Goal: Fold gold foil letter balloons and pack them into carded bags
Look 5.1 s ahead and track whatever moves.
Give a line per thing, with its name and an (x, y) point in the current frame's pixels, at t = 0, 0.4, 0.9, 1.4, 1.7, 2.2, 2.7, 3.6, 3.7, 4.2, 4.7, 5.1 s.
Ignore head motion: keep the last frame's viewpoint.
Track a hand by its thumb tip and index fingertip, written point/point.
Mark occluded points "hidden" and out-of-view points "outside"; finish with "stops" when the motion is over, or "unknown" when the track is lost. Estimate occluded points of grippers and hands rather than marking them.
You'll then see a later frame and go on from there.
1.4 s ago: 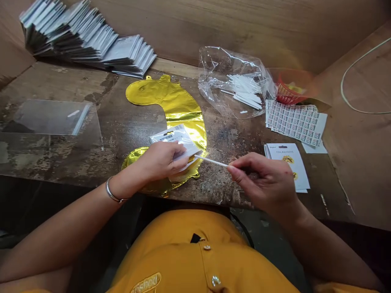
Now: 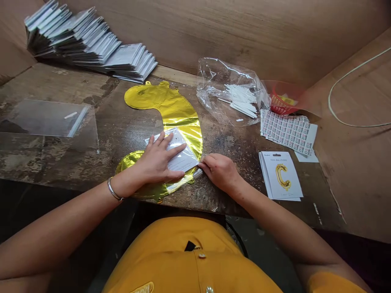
carded balloon packet in clear bag: (176, 151) (177, 153) (178, 151) (176, 150) (176, 150) (183, 155) (184, 157) (184, 151) (183, 154) (189, 145) (170, 130) hidden
left hand: (183, 173)/(186, 145) (167, 176)/(175, 171) (162, 186)/(173, 179) (162, 185)/(173, 179) (162, 185)/(172, 179) (171, 182)/(172, 185) (184, 185)/(186, 179) (171, 167)/(167, 143) (172, 166)/(167, 142) (172, 149)/(175, 146) (145, 128)/(158, 122) (109, 53)/(114, 53)
right hand: (201, 164)/(203, 166) (201, 177)/(193, 169) (183, 176)/(182, 179) (178, 189)/(171, 188) (175, 184)/(174, 186) (227, 200)/(226, 205) (258, 245)/(261, 255) (199, 169)/(203, 166) (200, 169)/(202, 165) (201, 164)/(201, 161) (186, 147)/(179, 150) (186, 163)/(178, 154)

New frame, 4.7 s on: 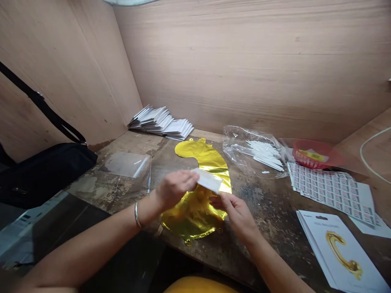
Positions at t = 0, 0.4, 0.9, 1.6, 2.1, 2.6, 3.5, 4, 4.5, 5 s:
gold foil letter C balloon: (215, 168) (215, 168) (224, 172) (215, 209) (214, 208) (228, 205) (202, 197) (181, 196) (173, 194) (189, 192)
left hand: (190, 178)/(198, 174) (169, 128)/(171, 127) (185, 189)/(186, 177) (186, 186)/(178, 194) (189, 201)/(185, 185) (194, 177)/(200, 175) (196, 221)/(200, 221) (194, 221)/(197, 221) (181, 199)/(181, 185) (199, 234)/(205, 217)
right hand: (219, 197)/(212, 198) (215, 211)/(208, 201) (215, 211)/(209, 201) (216, 220)/(214, 204) (227, 196)/(223, 196) (237, 227)/(226, 221) (208, 170)/(207, 172) (200, 174)/(202, 177) (201, 187)/(200, 174) (198, 225)/(199, 196)

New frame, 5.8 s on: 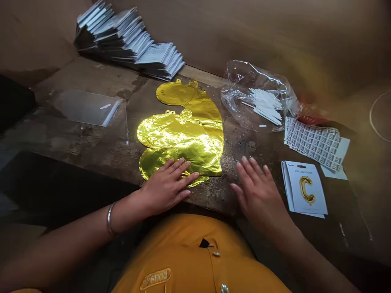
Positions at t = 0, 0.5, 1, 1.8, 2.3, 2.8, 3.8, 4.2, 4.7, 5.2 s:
gold foil letter C balloon: (189, 146) (186, 139) (187, 141) (200, 145) (197, 153) (189, 138) (192, 139) (194, 139) (197, 144) (196, 156)
left hand: (188, 190)/(197, 175) (147, 128)/(146, 123) (155, 124)/(151, 122) (192, 177)/(194, 179) (183, 171)/(193, 161) (172, 153)/(170, 130) (180, 137)/(180, 123) (187, 147)/(188, 130) (195, 162)/(193, 159) (181, 164)/(181, 166)
right hand: (227, 184)/(227, 162) (195, 168)/(188, 156) (195, 167)/(187, 156) (225, 175)/(224, 150) (217, 165)/(209, 166) (212, 145)/(215, 153) (191, 159)/(191, 139) (199, 160)/(197, 136) (210, 164)/(203, 157) (208, 175)/(201, 165)

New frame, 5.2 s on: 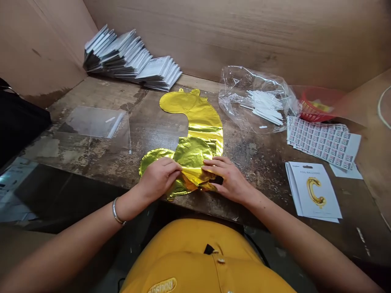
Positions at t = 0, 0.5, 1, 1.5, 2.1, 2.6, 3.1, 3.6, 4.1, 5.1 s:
gold foil letter C balloon: (195, 162) (196, 155) (195, 154) (196, 155) (204, 178) (204, 179) (206, 171) (204, 173) (205, 172) (270, 181)
left hand: (181, 171)/(181, 172) (179, 160)/(181, 159) (183, 163)/(195, 156) (184, 169)/(184, 172) (187, 181)/(200, 179) (188, 182)/(196, 180) (194, 173)/(185, 178) (194, 174)/(201, 167) (195, 183)/(201, 168) (243, 157)/(239, 158)
right hand: (209, 180)/(201, 170) (207, 161)/(210, 167) (196, 165)/(195, 148) (193, 169)/(194, 149) (220, 186)/(209, 178) (221, 189)/(209, 180) (218, 179)/(219, 186) (216, 183)/(210, 173) (213, 185)/(209, 174) (300, 189)/(294, 185)

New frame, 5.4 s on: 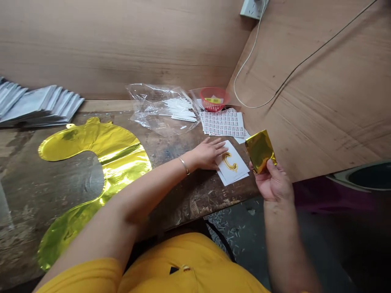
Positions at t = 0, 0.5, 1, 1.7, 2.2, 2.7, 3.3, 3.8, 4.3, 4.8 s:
gold foil letter C balloon: (261, 151) (254, 153) (131, 187) hidden hidden hidden hidden hidden hidden hidden
white folding card with gold C: (230, 162) (185, 151) (126, 189) (134, 188) (135, 195) (92, 205) (141, 172) (142, 175) (191, 152) (170, 185)
clear self-seal plastic bag: outside outside outside outside outside outside outside outside (107, 190) (112, 183)
left hand: (215, 166)/(225, 150) (165, 149)/(172, 150) (89, 194)/(102, 183) (115, 181)/(113, 172) (102, 195)/(108, 186) (88, 213)/(98, 199) outside outside (124, 187)/(125, 191) (134, 185)/(133, 183)
right hand: (265, 158)/(267, 156) (257, 159)/(257, 159) (139, 182)/(142, 183) (147, 191)/(148, 191) (147, 192)/(143, 180) (128, 214)/(111, 186) (142, 173)/(146, 168) (144, 175)/(146, 173) (189, 159)/(194, 152) (172, 186)/(173, 186)

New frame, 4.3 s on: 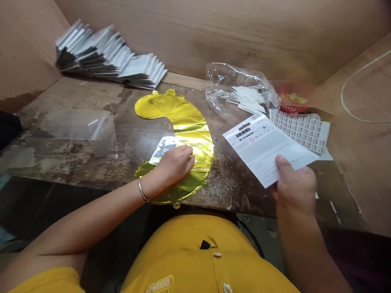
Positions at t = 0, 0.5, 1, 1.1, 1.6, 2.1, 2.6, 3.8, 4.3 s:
white folding card with gold C: (267, 148) (230, 172) (221, 178) (220, 179) (218, 180) (215, 177) (211, 173) (202, 159) (208, 163)
clear self-seal plastic bag: (169, 153) (171, 149) (170, 151) (170, 152) (168, 159) (166, 157) (173, 157) (198, 155) (204, 160)
left hand: (193, 156)/(190, 160) (199, 158)/(195, 156) (195, 166)/(199, 151) (196, 168)/(200, 152) (195, 171)/(199, 151) (191, 174)/(195, 155) (195, 172)/(198, 149) (199, 154)/(196, 151) (211, 175)/(213, 163)
right hand: (269, 154)/(270, 148) (237, 173)/(231, 173) (230, 179)/(225, 179) (229, 180)/(224, 180) (227, 179)/(223, 180) (224, 177)/(221, 177) (219, 170)/(214, 170) (214, 172)/(214, 180) (228, 172)/(224, 171)

